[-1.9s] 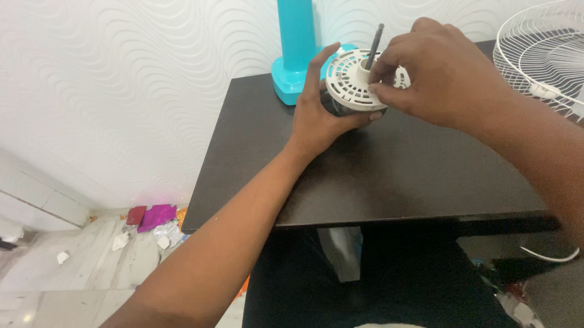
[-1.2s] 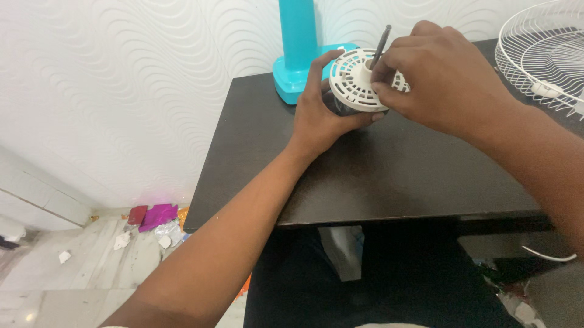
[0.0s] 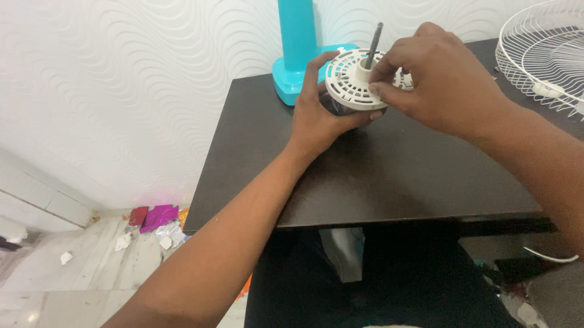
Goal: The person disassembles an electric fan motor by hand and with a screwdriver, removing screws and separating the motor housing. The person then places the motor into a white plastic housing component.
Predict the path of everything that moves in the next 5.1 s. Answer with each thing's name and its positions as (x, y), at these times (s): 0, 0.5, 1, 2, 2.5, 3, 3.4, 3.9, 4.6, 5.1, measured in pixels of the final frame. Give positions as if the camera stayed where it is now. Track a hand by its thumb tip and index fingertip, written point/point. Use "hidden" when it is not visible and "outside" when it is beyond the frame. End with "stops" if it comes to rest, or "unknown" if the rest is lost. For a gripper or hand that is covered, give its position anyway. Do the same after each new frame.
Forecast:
right hand: (377, 89)/(378, 76) (381, 93)/(383, 76) (382, 89)/(388, 72) (381, 84)/(385, 72) (380, 93)/(384, 80) (388, 74)/(392, 62) (387, 73)/(391, 63) (401, 91)/(394, 73) (407, 97)/(403, 81) (402, 100)/(400, 84)

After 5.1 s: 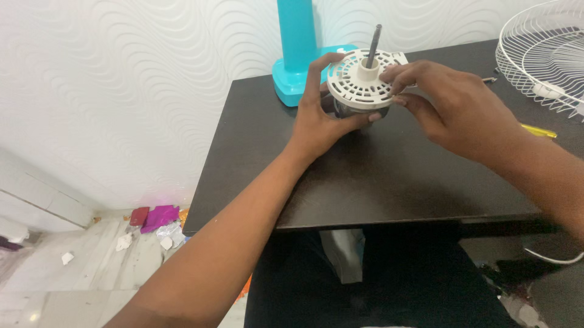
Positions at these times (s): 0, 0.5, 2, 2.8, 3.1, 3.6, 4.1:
left hand: (375, 121)/(341, 55) (374, 120)/(339, 55) (373, 115)/(336, 53) (374, 122)/(326, 46) (375, 123)/(328, 50) (373, 122)/(336, 48) (371, 117)/(329, 46)
right hand: (402, 102)/(400, 86) (401, 108)/(400, 89) (456, 41)/(433, 25) (371, 86)/(378, 56) (381, 92)/(385, 62) (371, 90)/(378, 62) (368, 86)/(376, 55)

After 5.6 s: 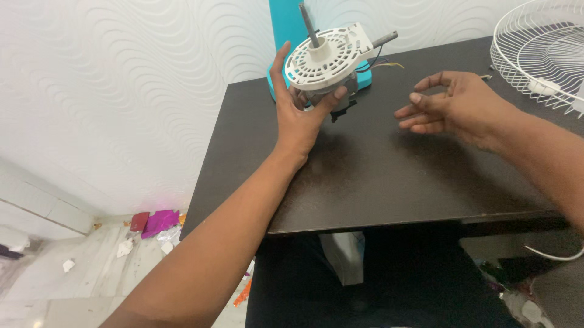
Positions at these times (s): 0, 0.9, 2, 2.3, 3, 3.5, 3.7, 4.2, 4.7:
fan motor with white vented cover: (327, 69) (326, 68) (315, 63) (319, 64) (324, 67) (327, 68) stops
small silver screw: hidden (417, 89) (329, 64) hidden hidden hidden hidden hidden hidden
left hand: (346, 94)/(286, 46) (345, 94)/(286, 46) (338, 88)/(272, 44) (342, 89)/(276, 42) (348, 92)/(280, 40) (350, 93)/(283, 39) (351, 93)/(284, 39) (355, 95)/(297, 42) (356, 97)/(299, 43)
right hand: (417, 94)/(418, 88) (422, 78)/(421, 86) (338, 63)/(336, 50) (340, 64)/(336, 49) (348, 63)/(346, 53) (349, 67)/(350, 56) (352, 60)/(349, 53) (350, 67)/(352, 51) (357, 69)/(357, 52)

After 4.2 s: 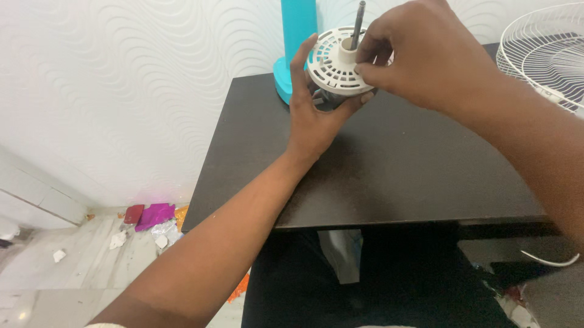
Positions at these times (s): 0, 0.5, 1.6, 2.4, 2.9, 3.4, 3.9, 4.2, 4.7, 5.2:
fan motor with white vented cover: (343, 67) (346, 68) (354, 73) (355, 76) (355, 80) (356, 80) (355, 81) (358, 79) (360, 81) (362, 82)
yellow screwdriver: hidden (467, 114) hidden (496, 121) (433, 58) (407, 49) (403, 51) (400, 52) (411, 48) (407, 50)
left hand: (369, 97)/(313, 40) (369, 99)/(314, 41) (373, 105)/(324, 40) (370, 105)/(318, 48) (369, 109)/(321, 50) (371, 110)/(322, 49) (371, 112)/(322, 50) (372, 111)/(323, 47) (371, 113)/(329, 51) (372, 115)/(332, 50)
right hand: (366, 68)/(368, 52) (372, 70)/(373, 53) (374, 81)/(373, 69) (491, 126)/(494, 120) (438, 59)/(431, 49) (422, 40)/(413, 37) (419, 41)/(410, 41) (422, 40)/(410, 38) (415, 50)/(411, 36) (418, 48)/(421, 29)

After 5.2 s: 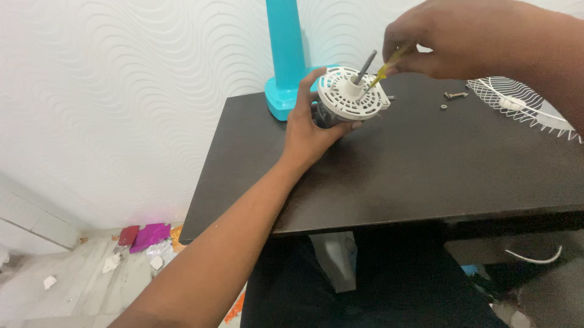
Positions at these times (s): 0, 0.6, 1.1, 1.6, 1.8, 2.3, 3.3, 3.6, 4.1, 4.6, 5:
fan motor with white vented cover: (349, 97) (348, 99) (346, 98) (345, 96) (345, 97) (345, 95) (352, 103) (356, 106) (362, 111) (362, 116) (361, 120)
yellow screwdriver: (385, 69) (384, 79) (391, 69) (392, 64) (382, 76) (384, 67) (394, 91) (401, 107) (403, 115) (408, 116) (412, 137)
left hand: (358, 126)/(321, 70) (357, 127)/(321, 71) (357, 126)/(320, 69) (356, 124)/(317, 70) (356, 124)/(316, 71) (357, 123)/(315, 70) (359, 133)/(328, 73) (363, 137)/(334, 77) (364, 141)/(343, 80) (363, 143)/(351, 84) (360, 144)/(354, 88)
right hand: (396, 67)/(397, 51) (400, 74)/(411, 59) (403, 73)/(405, 52) (403, 69)/(401, 42) (397, 67)/(408, 55) (396, 58)/(407, 45) (412, 87)/(420, 72) (413, 106)/(427, 100) (412, 115)/(430, 110) (414, 123)/(417, 111) (406, 146)/(415, 137)

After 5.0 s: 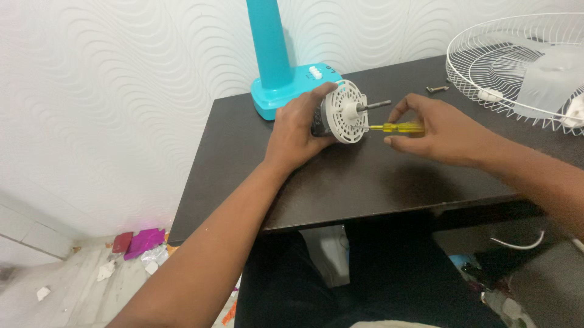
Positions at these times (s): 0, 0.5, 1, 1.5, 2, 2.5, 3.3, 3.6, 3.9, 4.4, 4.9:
fan motor with white vented cover: (341, 113) (343, 113) (342, 113) (343, 111) (342, 112) (344, 114) (338, 101) (329, 93) (295, 84) stops
yellow screwdriver: (392, 128) (386, 129) (381, 127) (395, 130) (386, 130) (383, 130) (424, 80) (438, 81) (379, 136) (321, 151) (377, 116)
left hand: (342, 137)/(332, 82) (343, 138)/(334, 84) (344, 138)/(334, 84) (344, 137)/(333, 82) (344, 139)/(332, 83) (345, 141)/(335, 84) (349, 133)/(306, 70) (336, 120)/(300, 75) (298, 91)/(272, 75) (302, 93)/(268, 74) (298, 92)/(279, 80)
right hand: (386, 136)/(395, 128) (392, 127)/(397, 135) (384, 120)/(387, 128) (387, 140)/(392, 129) (385, 124)/(386, 142) (387, 139)/(386, 127) (408, 96)/(413, 102) (419, 86)/(420, 105) (367, 147)/(370, 143) (311, 160)/(310, 152) (372, 123)/(376, 116)

